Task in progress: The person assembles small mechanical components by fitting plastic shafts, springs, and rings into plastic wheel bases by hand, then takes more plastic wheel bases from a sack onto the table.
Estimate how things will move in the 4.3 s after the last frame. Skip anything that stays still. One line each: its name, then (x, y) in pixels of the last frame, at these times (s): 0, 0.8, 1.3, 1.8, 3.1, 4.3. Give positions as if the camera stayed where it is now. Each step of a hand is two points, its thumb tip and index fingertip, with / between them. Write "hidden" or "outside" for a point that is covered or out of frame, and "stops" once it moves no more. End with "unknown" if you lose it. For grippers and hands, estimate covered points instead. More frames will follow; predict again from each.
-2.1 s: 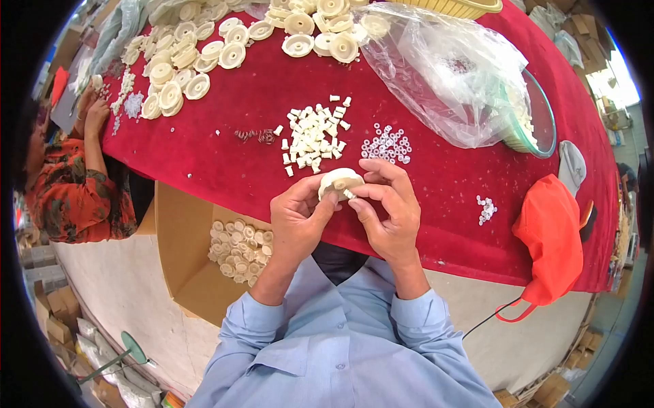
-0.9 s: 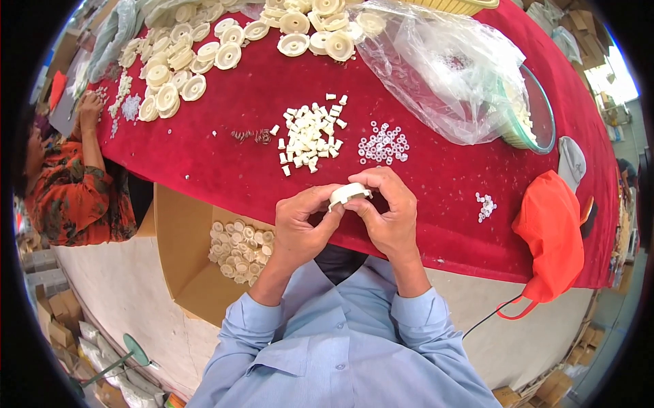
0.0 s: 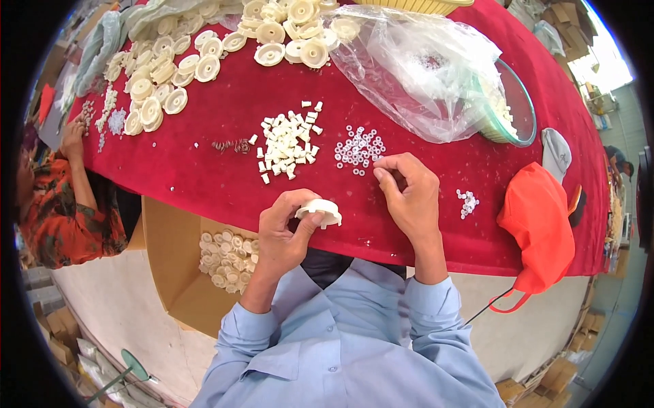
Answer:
cream plastic wheel base: (319, 212) (318, 258) (311, 278) (313, 282) (286, 294) hidden
small translucent plastic ring: hidden (324, 229) (316, 259) (317, 268) hidden hidden
left hand: (318, 214)/(315, 199) (309, 246)/(311, 242) (309, 267)/(307, 259) (320, 273)/(306, 262) (293, 291)/(266, 277) (240, 230)/(235, 227)
right hand: (378, 173)/(380, 168) (335, 232)/(331, 226) (331, 262)/(320, 252) (333, 268)/(320, 259) (303, 287)/(313, 282) (324, 101)/(317, 93)

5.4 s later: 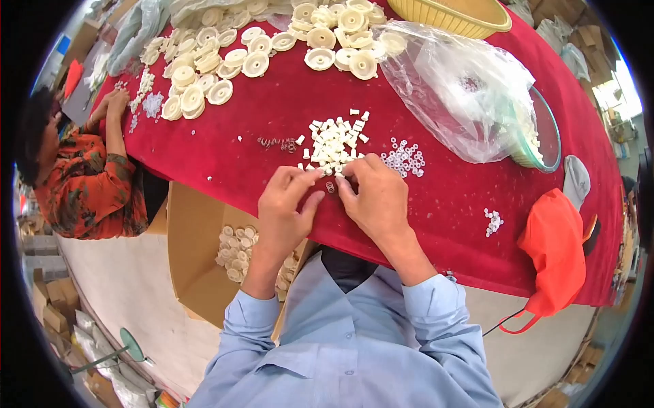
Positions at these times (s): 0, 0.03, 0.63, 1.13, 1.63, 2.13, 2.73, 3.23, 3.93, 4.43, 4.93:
cream plastic wheel base: (319, 59) (319, 59) (319, 59) (319, 59) (319, 59) (319, 59) (317, 91) (362, 196) (366, 205) (368, 215) (366, 211)
small cream plastic shaft: (340, 174) (342, 176) (349, 196) (356, 204) (350, 219) (375, 211) (381, 209) (370, 207) hidden hidden hidden
small metal coil spring: (330, 188) (330, 188) (341, 197) (345, 206) (347, 219) (370, 210) (380, 201) (367, 203) hidden hidden hidden
left hand: (318, 190)/(318, 174) (319, 190)/(321, 174) (339, 199)/(335, 191) (343, 211)/(341, 199) (342, 208)/(349, 216) (305, 77)/(294, 74) (313, 87)/(300, 83) (359, 202)/(355, 183) (356, 214)/(359, 198) (356, 225)/(365, 207) (355, 219)/(361, 199)
right hand: (341, 181)/(352, 175) (343, 182)/(353, 177) (353, 200)/(357, 189) (359, 207)/(366, 196) (358, 221)/(360, 211) (379, 214)/(380, 208) (386, 212)/(388, 204) (372, 214)/(377, 206) (373, 217)/(390, 200) (368, 220)/(378, 206) (365, 220)/(375, 201)

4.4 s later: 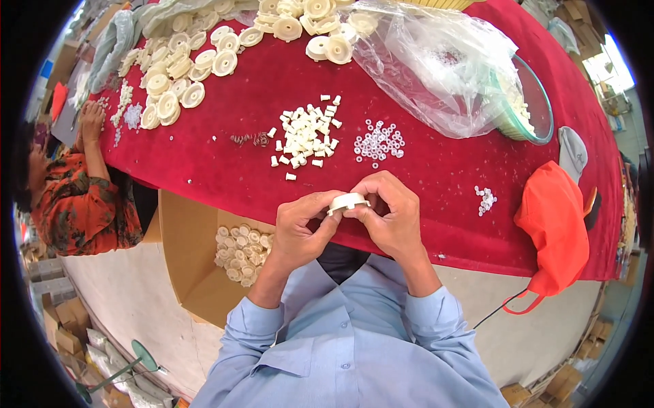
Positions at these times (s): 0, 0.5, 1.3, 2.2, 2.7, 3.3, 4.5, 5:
cream plastic wheel base: (348, 203) (346, 198) (344, 191) (339, 206) (333, 210) (333, 270) (315, 267) (313, 264)
left hand: (337, 214)/(344, 194) (336, 208)/(340, 187) (335, 203)/(339, 180) (338, 208)/(338, 193) (332, 209)/(331, 194) (325, 263)/(324, 254) (334, 264)/(309, 244) (312, 251)/(314, 243)
right hand: (349, 208)/(357, 193) (345, 208)/(353, 187) (346, 203)/(353, 176) (352, 214)/(351, 198) (379, 167)/(380, 163) (344, 241)/(339, 235) (331, 277)/(325, 251) (324, 271)/(326, 251)

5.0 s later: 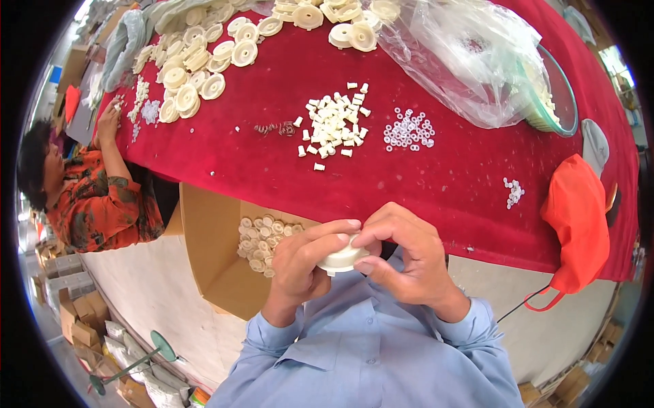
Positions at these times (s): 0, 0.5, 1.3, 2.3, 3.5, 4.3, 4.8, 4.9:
cream plastic wheel base: (244, 53) (244, 53) (244, 53) (244, 53) (244, 53) (241, 56) (286, 95) (318, 138)
small cream plastic shaft: (319, 167) (319, 167) hidden hidden (361, 184) (360, 188) (379, 174) (378, 178)
small metal coil spring: hidden hidden hidden hidden (351, 183) (353, 185) (371, 172) (371, 174)
tangled bunch of metal springs: (264, 129) (264, 129) (252, 86) (274, 95) stops
left hand: (342, 242)/(345, 234) (242, 218)/(235, 207) (249, 101)/(238, 87) (265, 105)/(261, 98) (350, 184)/(345, 175) (238, 58)/(228, 52) (299, 96)/(294, 90) (332, 141)/(323, 129)
right hand: (356, 263)/(359, 243) (322, 178)/(322, 162) (328, 175)/(330, 176) (329, 169)/(330, 161) (362, 185)/(362, 173) (361, 193)/(366, 187) (378, 184)/(382, 174) (377, 188)/(383, 176)

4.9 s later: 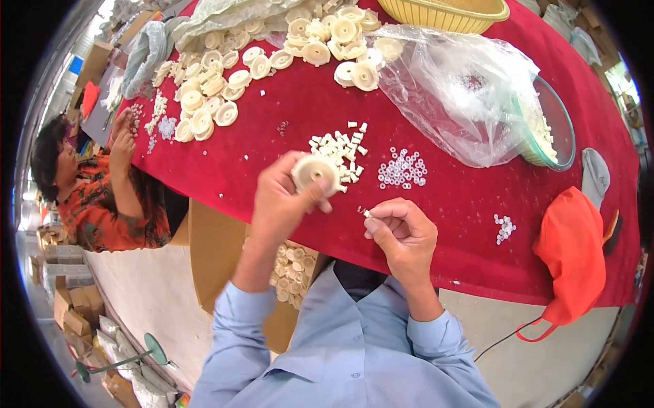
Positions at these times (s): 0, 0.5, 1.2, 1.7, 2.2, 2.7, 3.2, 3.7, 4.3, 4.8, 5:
cream plastic wheel base: (316, 175) (360, 208) (368, 230) (373, 233) (370, 231) (369, 229) (350, 240) (343, 239) (344, 292) (332, 287) (330, 288)
small cream plastic shaft: (368, 214) (365, 215) (370, 229) (373, 238) (371, 235) hidden hidden hidden hidden hidden hidden
left hand: (328, 179)/(322, 166) (361, 220)/(359, 202) (359, 247)/(364, 222) (367, 246)/(367, 224) (366, 242)/(367, 220) (368, 242)/(363, 214) (350, 237)/(349, 225) (343, 236)/(339, 222) (346, 285)/(334, 281) (356, 289)/(331, 270) (358, 294)/(329, 268)
right hand: (367, 223)/(372, 212) (367, 222)/(372, 214) (369, 235)/(376, 213) (373, 239)/(377, 224) (370, 239)/(373, 218) (370, 229)/(374, 215) (389, 237)/(380, 218) (398, 187)/(391, 186) (352, 274)/(349, 265) (352, 296)/(341, 271) (349, 304)/(339, 274)

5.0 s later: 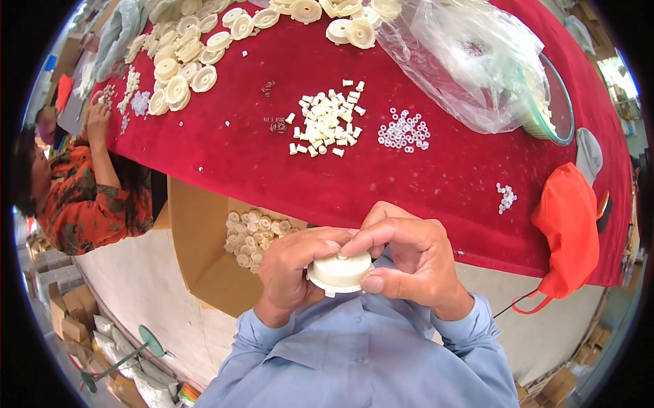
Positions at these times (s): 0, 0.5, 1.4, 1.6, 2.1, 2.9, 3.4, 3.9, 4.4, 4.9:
small cream plastic shaft: (338, 152) (338, 152) (338, 152) (335, 154) (342, 152) (344, 153) (343, 151) (344, 150) (353, 143) hidden
tangled bunch of metal springs: (268, 89) (268, 89) (268, 89) (268, 89) (269, 88) (263, 86) (263, 86) (263, 85) (261, 81) (286, 84)
left hand: (365, 272)/(334, 245) (357, 276)/(329, 256) (235, 203)/(228, 195) (240, 155)/(232, 147) (264, 98)/(261, 87) (254, 93)/(249, 64) (257, 82)/(253, 79) (260, 78)/(260, 76) (256, 74)/(259, 73) (276, 89)/(277, 80)
right hand: (361, 286)/(346, 251) (353, 294)/(349, 264) (342, 162)/(346, 151) (339, 160)/(343, 152) (346, 159)/(351, 153) (347, 160)/(354, 155) (346, 160)/(353, 155) (346, 159)/(352, 155) (354, 154)/(355, 141) (333, 84)/(324, 78)

